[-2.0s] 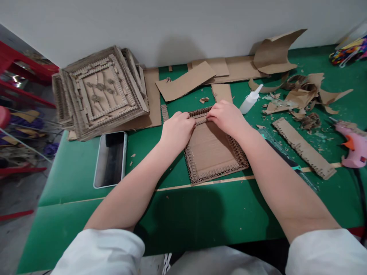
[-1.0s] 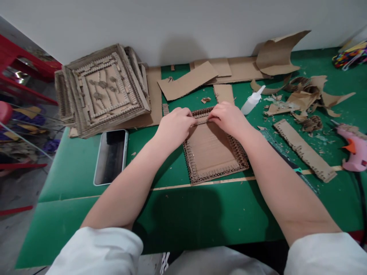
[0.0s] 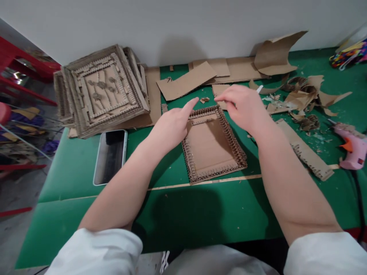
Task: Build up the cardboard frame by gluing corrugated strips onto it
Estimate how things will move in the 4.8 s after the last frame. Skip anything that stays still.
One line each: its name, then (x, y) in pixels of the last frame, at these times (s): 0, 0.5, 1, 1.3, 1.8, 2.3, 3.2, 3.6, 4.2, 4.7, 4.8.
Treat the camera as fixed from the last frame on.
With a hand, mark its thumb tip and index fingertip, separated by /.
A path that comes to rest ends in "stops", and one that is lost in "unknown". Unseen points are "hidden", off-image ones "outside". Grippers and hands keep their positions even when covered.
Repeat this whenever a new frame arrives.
left hand: (181, 122)/(197, 100) (194, 128)/(205, 112) (195, 129)/(205, 115) (184, 115)/(189, 111) (193, 123)/(195, 125) (193, 124)/(195, 125) (194, 122)/(195, 124) (193, 123)/(194, 124) (193, 123)/(193, 125) (184, 120)/(190, 121) (188, 123)/(191, 126)
right hand: (226, 99)/(212, 101) (212, 119)/(204, 121) (212, 121)/(206, 124) (213, 115)/(204, 117) (206, 120)/(203, 123) (207, 121)/(203, 123) (207, 120)/(203, 124) (209, 118)/(206, 121) (211, 118)/(207, 122) (219, 114)/(208, 117) (216, 116)/(207, 120)

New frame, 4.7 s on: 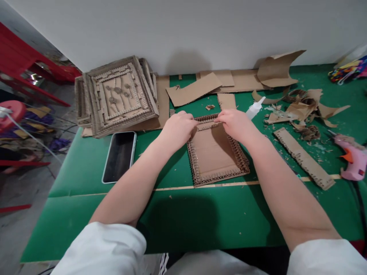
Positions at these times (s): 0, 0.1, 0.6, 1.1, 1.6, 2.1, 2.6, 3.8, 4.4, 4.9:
left hand: (190, 125)/(196, 127) (194, 128)/(197, 131) (201, 128)/(199, 132) (199, 130)/(199, 132) (200, 130)/(199, 132) (193, 127)/(197, 128) (200, 131)/(205, 126) (202, 127)/(206, 129) (200, 128)/(207, 128) (192, 132)/(200, 132)
right hand: (223, 121)/(213, 124) (221, 123)/(212, 126) (215, 125)/(211, 129) (214, 125)/(212, 130) (214, 126)/(212, 129) (218, 123)/(211, 126) (218, 127)/(211, 130) unknown

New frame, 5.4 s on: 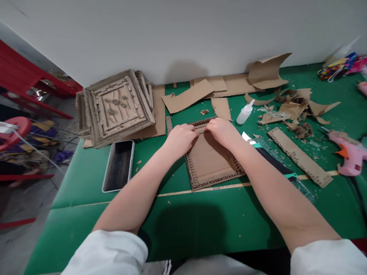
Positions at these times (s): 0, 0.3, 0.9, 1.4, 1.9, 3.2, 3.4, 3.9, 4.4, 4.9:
narrow corrugated cardboard strip: (242, 161) (242, 161) (242, 161) (241, 159) (225, 156) (212, 168) (212, 168) (212, 169) (219, 166) (220, 166)
left hand: (191, 137)/(196, 138) (195, 134)/(198, 133) (204, 141)/(208, 132) (224, 182)/(223, 168) (194, 171)/(200, 167) (208, 192)/(208, 172) (209, 190)/(208, 171) (195, 174)/(201, 165) (218, 171)/(211, 165) (220, 167)/(214, 166)
right hand: (211, 128)/(207, 133) (211, 128)/(206, 132) (255, 103)/(240, 102) (241, 158)/(242, 157) (239, 155)/(239, 159) (223, 166)/(220, 168) (223, 166)/(221, 169) (241, 148)/(236, 147) (253, 120)/(259, 110) (237, 117)/(245, 114)

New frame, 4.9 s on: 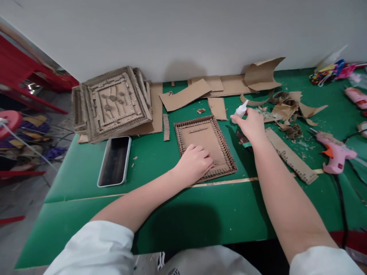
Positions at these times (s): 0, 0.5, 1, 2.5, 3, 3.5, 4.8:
white plastic glue bottle: (241, 111) (250, 90) (283, 110) (279, 113) (278, 144) (238, 146) (230, 148)
narrow corrugated cardboard strip: (214, 163) (181, 128) (191, 137) (203, 149) (211, 160) (210, 157) (211, 160)
left hand: (214, 164)/(209, 163) (186, 123)/(188, 127) (193, 128)/(195, 130) (206, 139)/(211, 140) (212, 147)/(215, 148) (210, 145)/(215, 145) (211, 147)/(215, 149)
right hand: (232, 116)/(240, 114) (237, 104)/(239, 92) (258, 117)/(268, 95) (247, 114)/(245, 96) (273, 123)/(253, 110) (266, 133)/(234, 129) (247, 130)/(228, 150)

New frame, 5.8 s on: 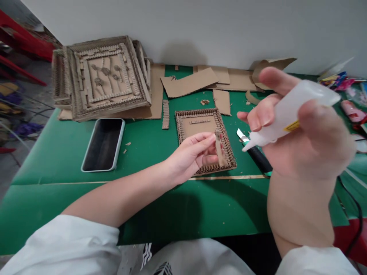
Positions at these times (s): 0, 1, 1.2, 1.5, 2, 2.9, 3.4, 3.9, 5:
white plastic glue bottle: (290, 115) (263, 134) (263, 132) (260, 134) (259, 134) (260, 134) (264, 131) (272, 131) (286, 132)
narrow corrugated cardboard strip: (220, 149) (220, 152) (221, 152) (221, 152) (221, 152) (223, 159) (225, 162) (226, 168) (227, 172)
left hand: (217, 137)/(218, 140) (221, 140)/(222, 143) (221, 140)/(222, 143) (221, 140)/(221, 144) (221, 140)/(221, 145) (224, 144)/(223, 149) (229, 147)/(224, 154) (230, 151)/(226, 155) (234, 159)/(231, 161)
right hand: (308, 99)/(274, 83) (311, 80)/(244, 136) (302, 86)/(243, 132) (294, 93)/(244, 136) (289, 94)/(243, 137) (296, 87)/(244, 137) (312, 80)/(248, 133) unknown

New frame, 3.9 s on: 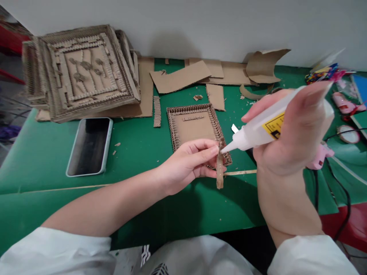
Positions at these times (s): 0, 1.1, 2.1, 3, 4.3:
white plastic glue bottle: (267, 125) (282, 126) (293, 114) (284, 128) (307, 155)
left hand: (224, 148)/(220, 153) (228, 156)/(225, 159) (227, 158)/(228, 159) (227, 155)/(224, 158) (225, 152)/(224, 153)

